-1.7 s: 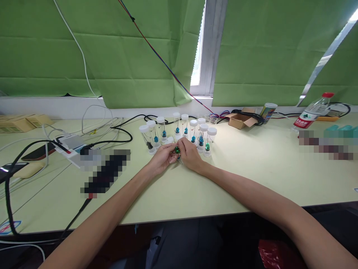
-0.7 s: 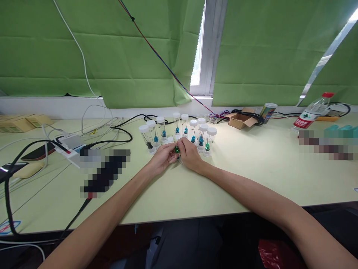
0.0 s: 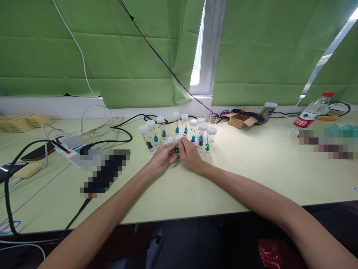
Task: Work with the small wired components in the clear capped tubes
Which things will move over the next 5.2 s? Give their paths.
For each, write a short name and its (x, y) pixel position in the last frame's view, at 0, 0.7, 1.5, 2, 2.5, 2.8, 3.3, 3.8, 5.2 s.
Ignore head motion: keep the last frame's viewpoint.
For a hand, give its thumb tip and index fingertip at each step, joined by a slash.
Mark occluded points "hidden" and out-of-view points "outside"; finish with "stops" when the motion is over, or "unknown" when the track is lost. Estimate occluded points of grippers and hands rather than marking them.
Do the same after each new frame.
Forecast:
green wired component: (177, 150) (176, 150) (176, 150) (176, 150) (176, 149) (176, 149) (176, 149) (176, 149) (171, 146)
left hand: (180, 143)/(179, 147) (181, 145)/(178, 148) (180, 145)/(177, 148) (180, 145)/(178, 147) (179, 144)/(178, 147) (179, 145)/(178, 146) (179, 144)/(179, 147) (179, 144)/(180, 147) (172, 139)/(173, 144)
right hand: (179, 142)/(180, 148) (179, 142)/(180, 149) (179, 142)/(180, 149) (179, 142)/(180, 149) (180, 142)/(181, 149) (180, 142)/(181, 149) (180, 142)/(180, 149) (180, 142)/(180, 149) (181, 154)/(173, 142)

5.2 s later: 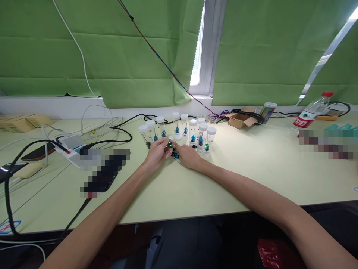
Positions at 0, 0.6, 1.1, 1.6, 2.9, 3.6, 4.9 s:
right hand: (181, 154)/(172, 142) (181, 149)/(175, 148) (180, 150)/(179, 150) (181, 150)/(180, 149) (185, 150)/(181, 150) (184, 147)/(180, 148) (180, 142)/(177, 144)

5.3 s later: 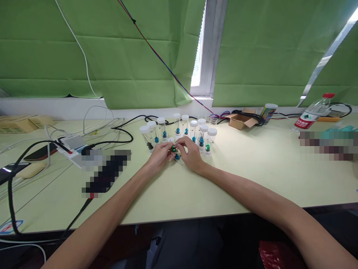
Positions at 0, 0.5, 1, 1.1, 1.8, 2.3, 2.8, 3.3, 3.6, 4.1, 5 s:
green wired component: (174, 149) (174, 149) (174, 149) (174, 149) (174, 149) (174, 148) (174, 148) (174, 150) (174, 149) (174, 143) (174, 141)
right hand: (180, 144)/(177, 146) (179, 144)/(177, 146) (180, 144)/(177, 147) (180, 144)/(177, 147) (179, 145)/(177, 150) (180, 145)/(177, 149) (180, 145)/(177, 149) (179, 146)/(177, 150) (179, 145)/(177, 149) (183, 142)/(182, 144) (184, 139)/(186, 144)

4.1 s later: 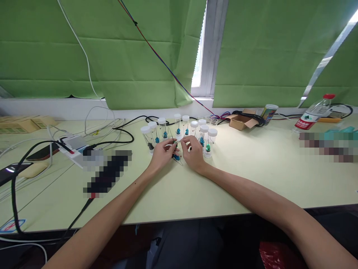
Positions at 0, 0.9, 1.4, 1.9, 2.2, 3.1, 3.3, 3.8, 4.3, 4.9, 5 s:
right hand: (184, 142)/(182, 145) (184, 139)/(187, 144) (185, 138)/(187, 145) (184, 138)/(187, 145) (184, 139)/(185, 137) (184, 138)/(186, 142) (185, 137)/(186, 144) (185, 138)/(187, 145) (183, 138)/(181, 137) (183, 139)/(182, 140) (183, 139)/(182, 140)

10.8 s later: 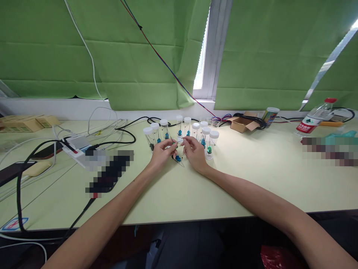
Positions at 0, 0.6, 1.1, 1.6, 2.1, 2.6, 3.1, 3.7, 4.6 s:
right hand: (185, 141)/(183, 140) (186, 139)/(187, 147) (187, 138)/(187, 144) (188, 138)/(189, 146) (189, 139)/(192, 149) (187, 139)/(186, 141) (187, 138)/(189, 145) stops

